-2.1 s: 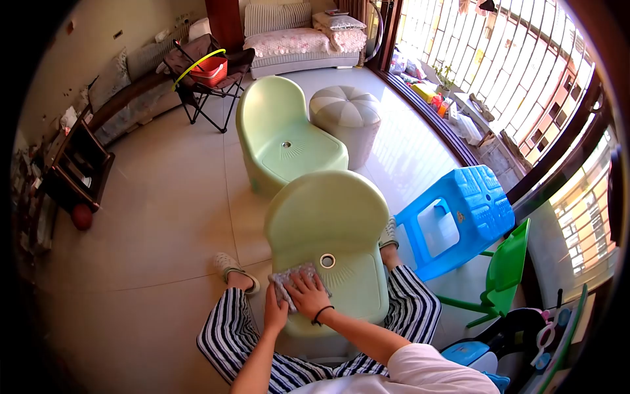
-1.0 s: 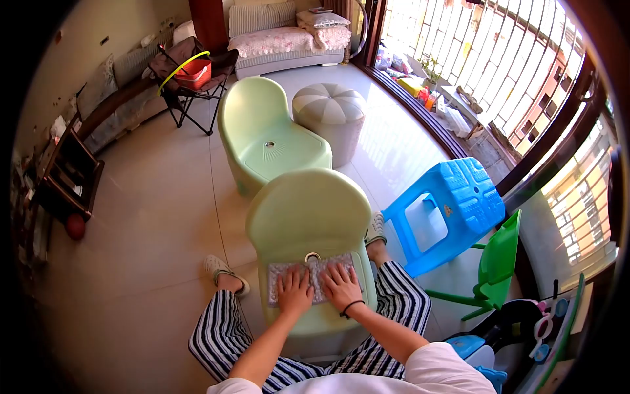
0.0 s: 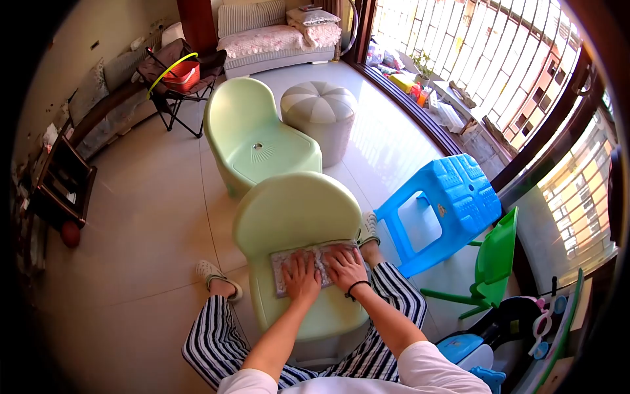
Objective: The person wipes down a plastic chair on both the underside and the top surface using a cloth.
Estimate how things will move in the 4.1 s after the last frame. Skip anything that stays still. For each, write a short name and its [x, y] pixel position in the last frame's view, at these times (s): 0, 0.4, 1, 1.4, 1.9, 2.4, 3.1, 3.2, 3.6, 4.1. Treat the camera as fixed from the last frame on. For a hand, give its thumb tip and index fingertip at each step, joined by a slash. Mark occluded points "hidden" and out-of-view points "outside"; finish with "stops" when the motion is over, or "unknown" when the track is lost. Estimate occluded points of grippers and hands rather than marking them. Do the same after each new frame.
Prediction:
grey patterned cloth: [315, 266] [333, 310] [314, 266] [298, 291] [315, 298] [280, 270] [295, 319] [290, 304] [290, 268] [314, 322]
left hand: [317, 272]/[309, 254] [335, 319]/[336, 303] [312, 275]/[309, 257] [298, 303]/[293, 285] [314, 310]/[311, 292] [278, 281]/[273, 265] [294, 335]/[289, 319] [288, 321]/[282, 305] [284, 278]/[279, 262] [314, 337]/[312, 319]
right hand: [330, 269]/[327, 255] [347, 322]/[350, 306] [323, 270]/[323, 256] [306, 299]/[304, 285] [324, 305]/[322, 292] [286, 272]/[284, 256] [305, 333]/[299, 319] [297, 316]/[292, 302] [300, 272]/[297, 258] [323, 336]/[322, 323]

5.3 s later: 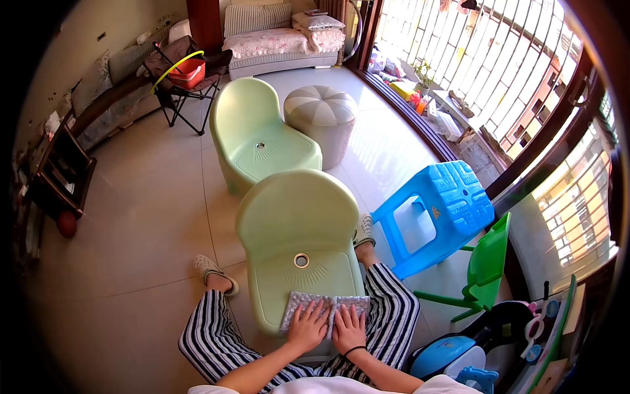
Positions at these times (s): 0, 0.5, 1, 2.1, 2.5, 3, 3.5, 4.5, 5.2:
grey patterned cloth: [328, 313] [321, 260] [307, 299] [277, 284] [291, 316] [292, 263] [306, 314] [331, 302] [317, 258]
left hand: [327, 325]/[329, 309] [318, 269]/[317, 252] [304, 313]/[303, 296] [273, 304]/[268, 287] [288, 335]/[285, 320] [286, 274]/[283, 259] [305, 332]/[304, 316] [330, 312]/[331, 296] [311, 267]/[309, 250]
right hand: [334, 328]/[336, 312] [330, 263]/[332, 249] [315, 309]/[313, 296] [282, 296]/[277, 282] [299, 328]/[294, 314] [302, 268]/[300, 254] [315, 329]/[312, 314] [338, 315]/[340, 299] [325, 263]/[327, 248]

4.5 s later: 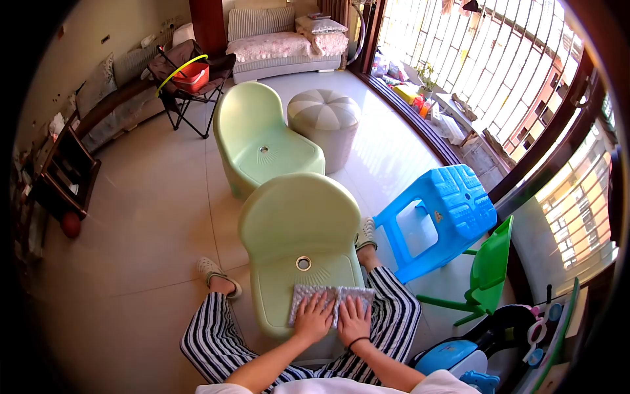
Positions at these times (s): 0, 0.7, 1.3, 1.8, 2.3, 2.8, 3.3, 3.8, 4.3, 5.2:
grey patterned cloth: [333, 305] [319, 262] [315, 315] [317, 265] [279, 284] [286, 314] [283, 266] [305, 317] [297, 263] [332, 309]
left hand: [331, 315]/[333, 300] [313, 270]/[311, 253] [312, 331]/[311, 314] [311, 276]/[311, 259] [273, 304]/[266, 287] [280, 331]/[276, 315] [277, 280]/[274, 265] [304, 336]/[303, 320] [298, 275]/[291, 259] [329, 322]/[330, 306]
right hand: [339, 319]/[341, 303] [327, 267]/[329, 251] [322, 326]/[321, 313] [324, 271]/[327, 256] [280, 295]/[274, 280] [290, 328]/[285, 313] [294, 274]/[292, 259] [315, 332]/[313, 318] [309, 265]/[306, 253] [339, 322]/[340, 307]

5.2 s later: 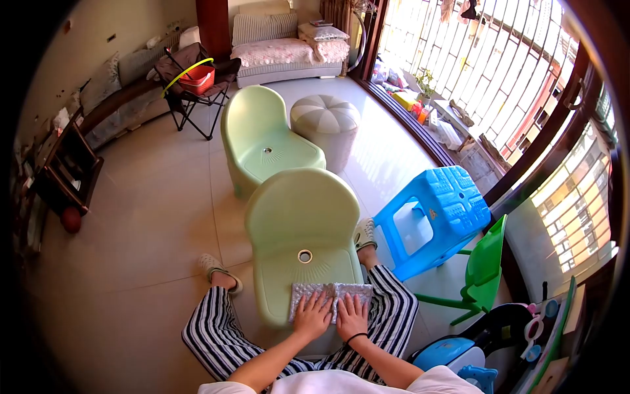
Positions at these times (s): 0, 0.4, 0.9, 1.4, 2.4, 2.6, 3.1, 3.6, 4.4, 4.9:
grey patterned cloth: [332, 301] [296, 307] [281, 261] [278, 265] [291, 271] [297, 256] [317, 284] [297, 296] [329, 264] [322, 309]
left hand: [329, 314]/[330, 298] [295, 323]/[293, 307] [277, 275]/[273, 260] [274, 278]/[271, 263] [290, 283]/[286, 268] [295, 267]/[291, 252] [314, 298]/[314, 282] [298, 314]/[295, 297] [326, 277]/[323, 260] [321, 325]/[321, 310]
right hand: [338, 315]/[340, 299] [305, 321]/[304, 307] [288, 271]/[285, 258] [283, 273]/[280, 258] [300, 277]/[296, 265] [308, 260]/[305, 248] [326, 296]/[325, 283] [307, 309]/[303, 296] [340, 272]/[339, 259] [330, 324]/[331, 310]

